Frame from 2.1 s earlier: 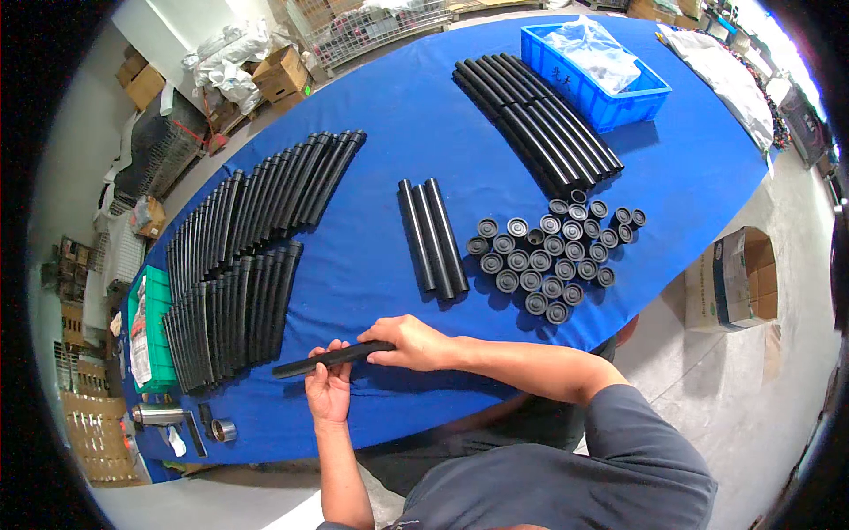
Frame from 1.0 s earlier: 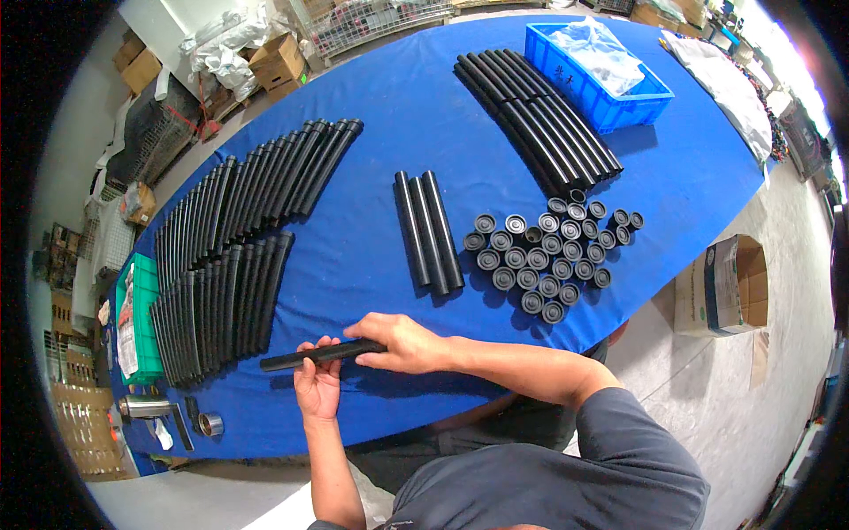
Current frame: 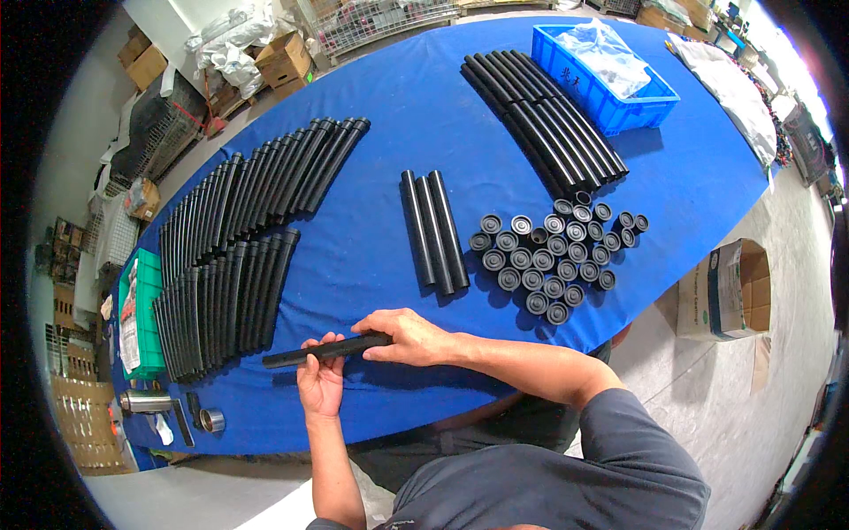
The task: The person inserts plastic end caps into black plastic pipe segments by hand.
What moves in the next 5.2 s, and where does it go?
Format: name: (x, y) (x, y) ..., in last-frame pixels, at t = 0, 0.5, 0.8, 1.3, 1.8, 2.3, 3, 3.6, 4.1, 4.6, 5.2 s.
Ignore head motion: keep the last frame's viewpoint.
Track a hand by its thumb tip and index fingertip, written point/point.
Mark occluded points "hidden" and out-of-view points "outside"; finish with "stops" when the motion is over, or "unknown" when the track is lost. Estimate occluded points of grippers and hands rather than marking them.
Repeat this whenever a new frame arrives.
left hand: (308, 356)/(312, 341) (310, 358)/(313, 341) (312, 358)/(315, 340) (320, 356)/(323, 339) (313, 359)/(313, 342) (307, 357)/(312, 340) (305, 358)/(308, 341) (316, 355)/(322, 337) (321, 355)/(322, 338) stops

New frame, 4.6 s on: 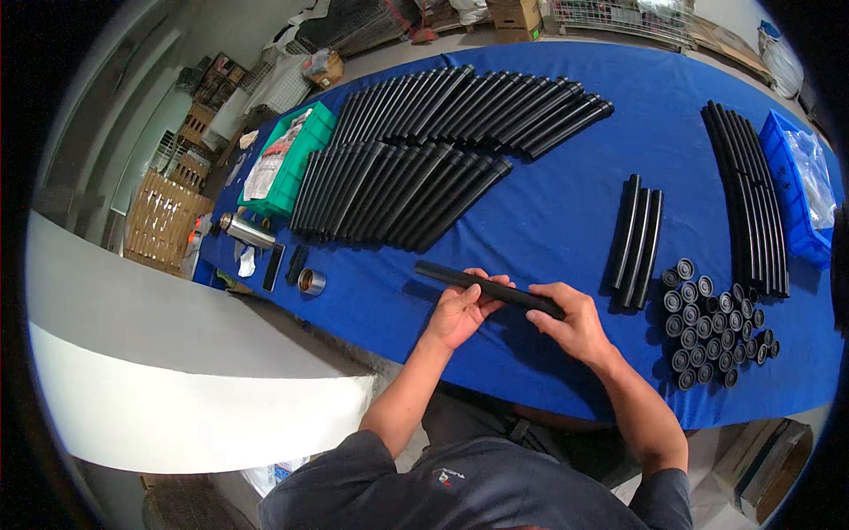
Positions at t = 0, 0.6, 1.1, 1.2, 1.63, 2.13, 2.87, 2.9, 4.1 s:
black plastic pipe with end cap: (490, 288) (492, 290) (491, 289) (490, 289) (497, 275) (492, 272) (587, 131) (586, 131) (585, 138)
left hand: (474, 285)/(484, 272) (477, 289)/(484, 273) (475, 289)/(477, 273) (475, 290)/(478, 273) (415, 261)/(406, 247) (470, 279)/(471, 257) (580, 142)/(574, 127) (579, 142)/(573, 127) (613, 222)/(619, 204)
right hand: (533, 313)/(533, 288) (533, 315)/(535, 288) (530, 310)/(532, 288) (531, 310)/(532, 289) (537, 295)/(535, 279) (531, 305)/(548, 259) (522, 312)/(517, 294) (522, 312)/(516, 294) (517, 307)/(513, 292)

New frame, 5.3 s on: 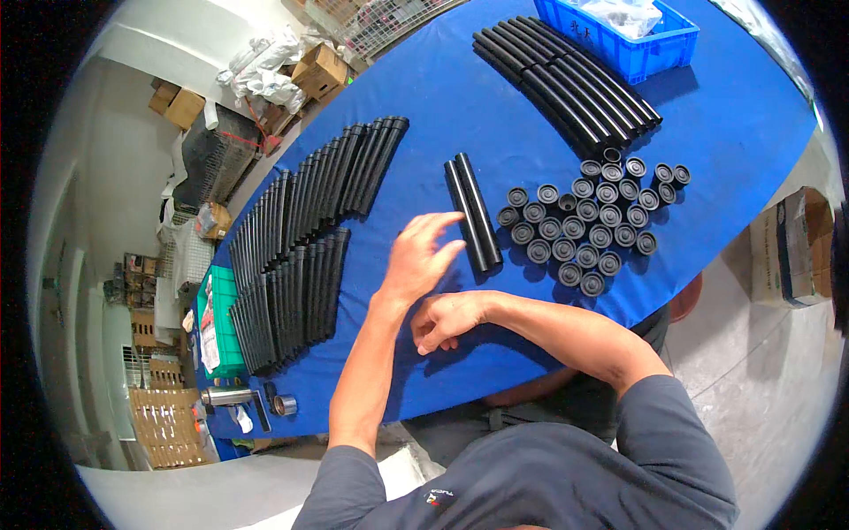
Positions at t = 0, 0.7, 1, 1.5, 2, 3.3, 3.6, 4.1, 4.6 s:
round black plastic end cap: (508, 216) (448, 214) (375, 253) stops
left hand: (458, 244)/(453, 214) (443, 227)/(441, 202) (375, 259)/(371, 238) (414, 377)/(426, 363) (634, 498)/(652, 482) outside/(719, 527) outside (531, 412)/(538, 395) (381, 281)/(363, 267)
right hand: (422, 353)/(430, 349) (425, 351)/(425, 346) (424, 349)/(426, 345) (427, 344)/(428, 340) (428, 341)/(429, 339) (425, 345)/(424, 339) (432, 353)/(432, 347) (424, 337)/(425, 333) (425, 337)/(427, 335)

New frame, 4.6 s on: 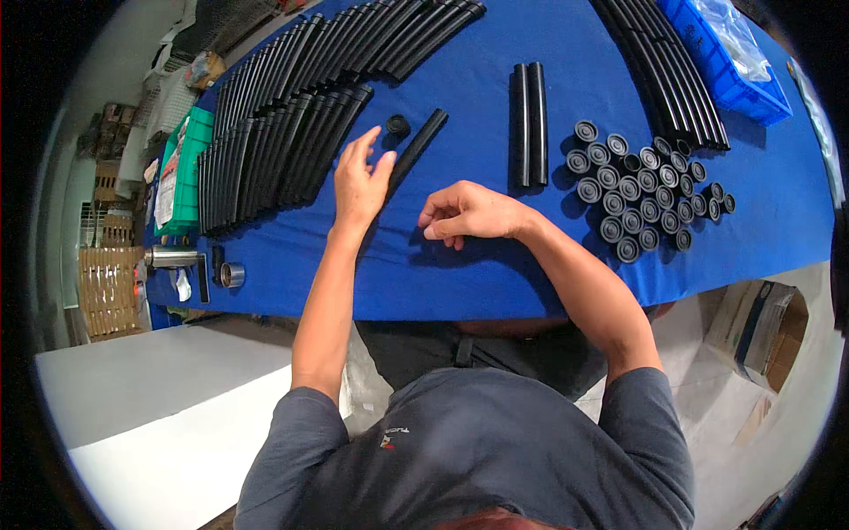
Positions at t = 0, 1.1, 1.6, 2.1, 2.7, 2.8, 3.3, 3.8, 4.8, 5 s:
black plastic pipe: (406, 162) (409, 247) (401, 250) (362, 234) (399, 234) (392, 238) (395, 248) (391, 251) (396, 219) (401, 216)
round black plastic end cap: (398, 127) (398, 127) (398, 127) (398, 127) (398, 127) (398, 127) (398, 127) (398, 127) (397, 130) (406, 149)
left hand: (393, 156)/(379, 135) (398, 271)/(386, 244) (377, 264)/(378, 252) (339, 239)/(348, 224) (393, 246)/(376, 228) (390, 249)/(375, 231) (390, 264)/(385, 242) (390, 266)/(380, 241) (401, 137)/(397, 112) (412, 162)/(411, 125)
right hand: (429, 234)/(427, 233) (424, 268)/(391, 243) (422, 265)/(387, 243) (419, 263)/(392, 220) (426, 242)/(402, 222) (427, 249)/(394, 229) (423, 263)/(387, 239) (423, 264)/(387, 240) (422, 210)/(416, 198) (428, 205)/(426, 169)

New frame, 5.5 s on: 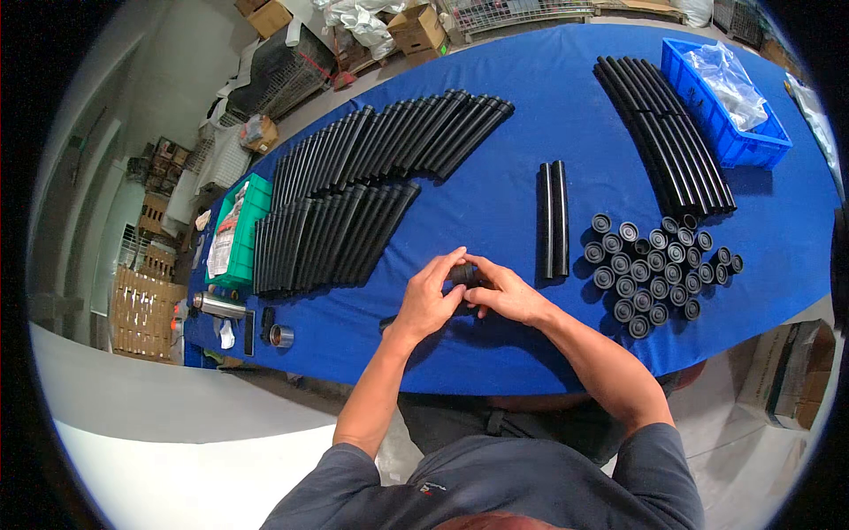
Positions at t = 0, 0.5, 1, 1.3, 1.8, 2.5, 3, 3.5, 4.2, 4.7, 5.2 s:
black plastic pipe: (435, 306) (435, 306) (419, 306) (406, 291) (411, 291) (407, 286) (415, 292) (421, 301) (410, 303) stops
round black plastic end cap: (464, 274) (470, 276) (478, 267) (477, 274) (480, 279) (475, 279) (484, 281) (481, 292) (466, 298) stops
left hand: (460, 287)/(464, 248) (458, 326)/(467, 319) (435, 299)/(438, 285) (430, 289)/(427, 272) (439, 289)/(436, 274) (440, 285)/(438, 273) (442, 288)/(440, 273) (407, 303)/(412, 291) (397, 307)/(401, 291) stops
right hand: (465, 291)/(460, 259) (466, 284)/(464, 267) (475, 280)/(470, 263) (479, 287)/(473, 267) (481, 292)/(477, 271) (477, 292)/(475, 270) (471, 295)/(471, 269) (469, 308)/(465, 284) (456, 315)/(454, 289) (453, 306)/(453, 288) (451, 309)/(452, 290)

